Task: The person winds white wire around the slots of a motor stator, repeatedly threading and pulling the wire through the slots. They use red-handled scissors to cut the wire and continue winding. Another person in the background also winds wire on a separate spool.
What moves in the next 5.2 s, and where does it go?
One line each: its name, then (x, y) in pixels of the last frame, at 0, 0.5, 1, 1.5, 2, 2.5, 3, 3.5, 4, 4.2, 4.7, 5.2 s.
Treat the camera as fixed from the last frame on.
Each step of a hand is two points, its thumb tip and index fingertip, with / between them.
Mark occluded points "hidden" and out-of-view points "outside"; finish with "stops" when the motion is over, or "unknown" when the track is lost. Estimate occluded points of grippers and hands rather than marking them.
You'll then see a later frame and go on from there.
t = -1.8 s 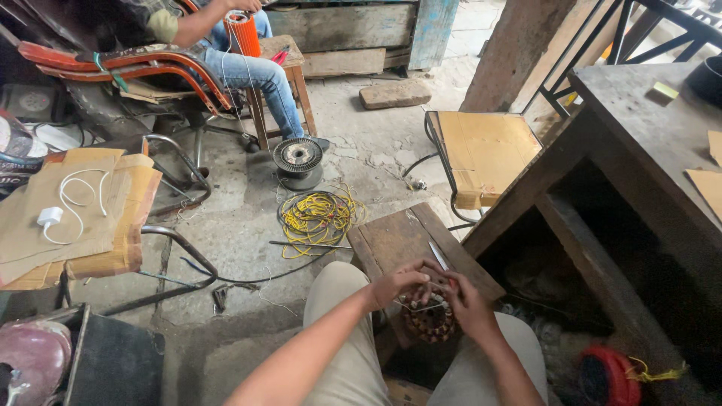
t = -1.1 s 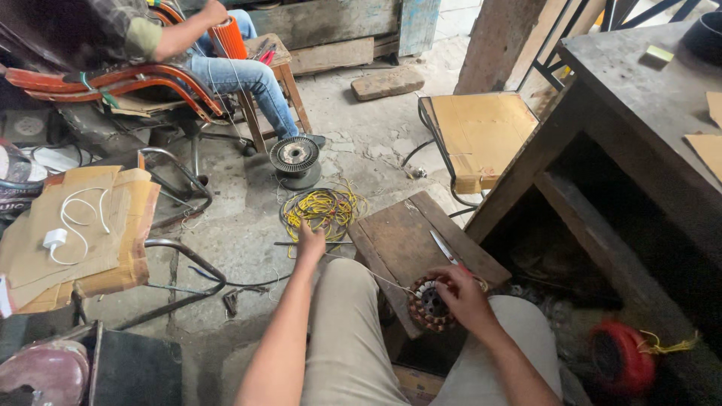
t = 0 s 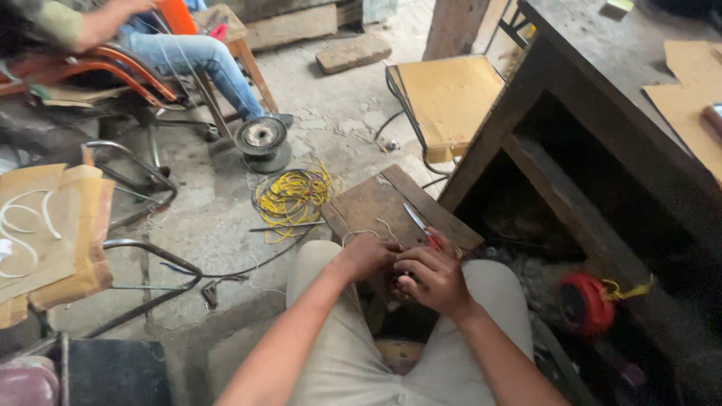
copper-wound motor stator: (404, 277) (409, 263) (409, 263) (400, 274) (397, 270) (405, 276) (400, 275) (403, 274) (403, 275) (402, 273) (400, 279) (404, 276)
white winding wire: (367, 232) (374, 228) (365, 230) (369, 231) (367, 233) (371, 232) (358, 237) (334, 242) (352, 253) (352, 251) (330, 220) (331, 216)
left hand: (393, 269)/(398, 263) (387, 273)/(393, 268) (388, 272)/(399, 258) (383, 263)/(384, 254) (383, 266)/(386, 259) (389, 273)/(392, 266) (322, 191)/(329, 215) (266, 192)/(255, 190) (329, 204)/(320, 210) (323, 204)/(315, 205) (383, 266)/(385, 257) (385, 264)/(385, 254)
right hand: (400, 276)/(402, 268) (388, 294)/(403, 282) (385, 293)/(401, 287) (399, 273)/(403, 267) (392, 272)/(398, 268) (409, 249)/(411, 248) (392, 273)/(398, 268) (394, 271)/(401, 271) (398, 261)/(404, 260) (394, 273)/(400, 268) (397, 253)/(401, 251) (404, 246)/(406, 243)

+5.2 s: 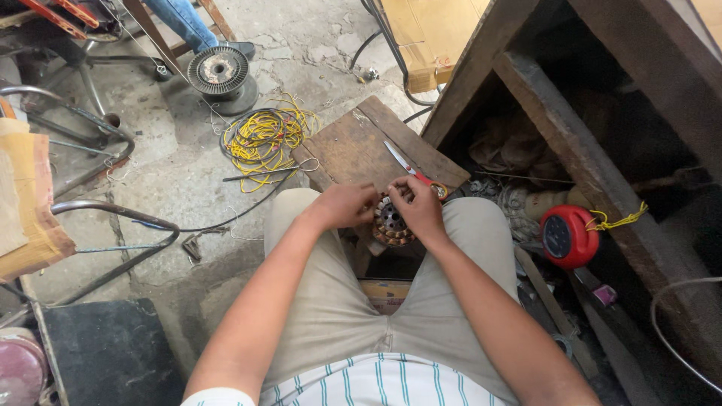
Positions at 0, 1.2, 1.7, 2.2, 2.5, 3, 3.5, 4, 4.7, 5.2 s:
white winding wire: (309, 165) (308, 167) (309, 165) (310, 167) (309, 171) (312, 169) (317, 178) (384, 183) (379, 163) (370, 158)
left hand: (372, 210)/(371, 201) (374, 209)/(376, 200) (373, 209)/(376, 200) (381, 216)/(379, 208) (387, 215)/(382, 216) (380, 220)/(379, 210) (380, 219)/(383, 206) (383, 187)/(386, 181) (353, 164)/(361, 160) (331, 151)/(337, 142)
right hand: (390, 190)/(393, 187) (383, 217)/(389, 212) (400, 187)/(404, 189) (388, 200)/(393, 195) (388, 202)/(389, 197) (387, 221)/(393, 212) (390, 204)/(392, 194) (389, 197)/(397, 173) (429, 177)/(429, 142) (435, 182)/(415, 187)

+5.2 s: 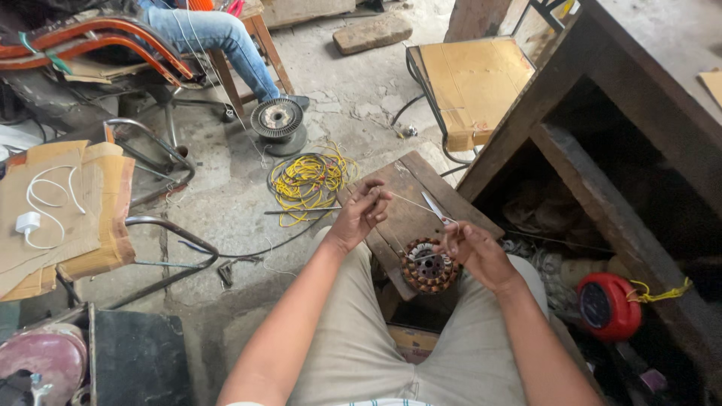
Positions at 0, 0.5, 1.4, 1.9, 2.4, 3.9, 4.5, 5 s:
white winding wire: (411, 202) (404, 208) (416, 226) (421, 229) (428, 229) (425, 229) (418, 225) (368, 212)
left hand: (375, 191)/(381, 183) (361, 183)/(364, 177) (402, 208)/(417, 199) (413, 212)/(425, 206) (415, 236)/(425, 232) (424, 228)/(426, 244) (409, 214)/(407, 232) (327, 171)/(329, 156)
right hand: (470, 232)/(450, 234) (471, 221)/(479, 197) (412, 267)/(419, 273) (383, 324)/(393, 307) (415, 295)/(412, 291) (502, 214)/(457, 219) (423, 299)/(436, 278) (423, 242)/(429, 242)

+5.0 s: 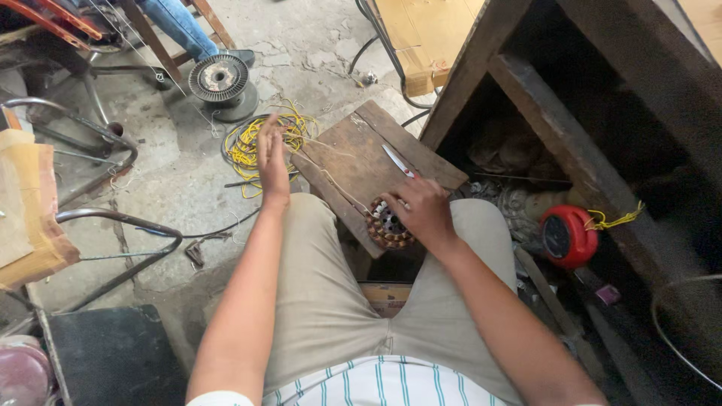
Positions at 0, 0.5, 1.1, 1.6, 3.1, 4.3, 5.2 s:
white winding wire: (327, 176) (344, 207) (382, 193) (372, 203) (375, 202) (372, 198) (380, 169)
left hand: (276, 137)/(275, 121) (309, 155)/(292, 135) (371, 213)/(373, 205) (365, 202)/(373, 193) (377, 207)/(373, 199) (374, 190)/(370, 199) (374, 174)/(366, 178)
right hand: (385, 200)/(392, 199) (381, 216)/(386, 212) (387, 189)/(390, 185) (380, 217)/(384, 209) (388, 195)/(393, 188) (385, 198)/(383, 211) (404, 174)/(387, 178)

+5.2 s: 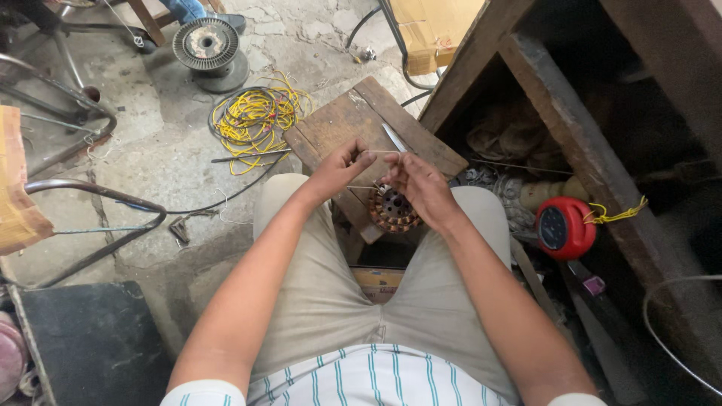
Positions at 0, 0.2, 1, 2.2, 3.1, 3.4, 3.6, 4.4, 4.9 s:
white winding wire: (381, 153) (378, 150) (361, 155) (326, 160) (347, 185) (377, 193) (379, 189) (365, 189) (371, 183)
left hand: (374, 158)/(366, 161) (378, 168)/(365, 158) (380, 155)/(382, 166) (235, 110)/(238, 105) (339, 153)/(342, 142) (375, 200)/(378, 190) (371, 196)/(378, 191) (357, 184)/(366, 178) (367, 191)/(367, 184)
right hand: (407, 159)/(388, 162) (396, 161)/(380, 158) (354, 123)/(348, 133) (487, 102)/(517, 32) (386, 228)/(393, 166) (387, 228)/(393, 165) (393, 198)/(397, 166) (420, 187)/(431, 160) (404, 177)/(408, 161)

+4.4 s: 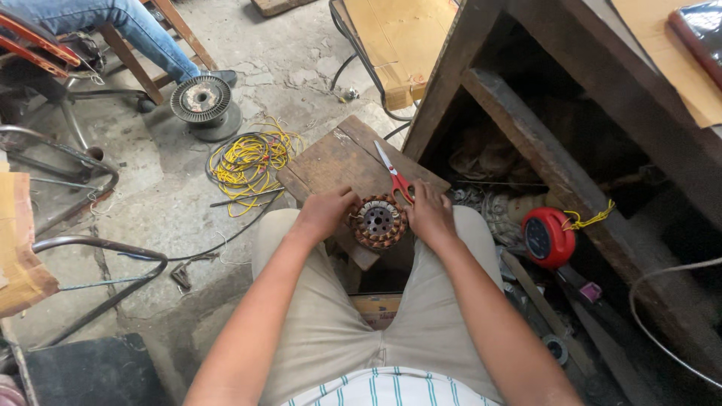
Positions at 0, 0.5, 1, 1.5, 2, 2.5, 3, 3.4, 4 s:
white winding wire: (355, 214) (360, 208) (363, 212) (359, 204) (360, 208) (355, 207) (363, 195) (330, 217) (297, 195)
left hand: (347, 210)/(355, 204) (357, 216)/(356, 209) (363, 220)/(365, 207) (358, 202)/(352, 205) (363, 217)/(361, 200) (356, 194)/(356, 191) (360, 213)/(356, 194) (337, 178)/(345, 182) (233, 158)/(215, 144)
right hand: (408, 208)/(416, 182) (390, 200)/(392, 184) (381, 218)/(381, 209) (367, 220)/(368, 209) (369, 209)/(373, 205) (368, 203)/(371, 193) (383, 192)/(386, 191) (362, 215)/(364, 202) (370, 201)/(371, 192)

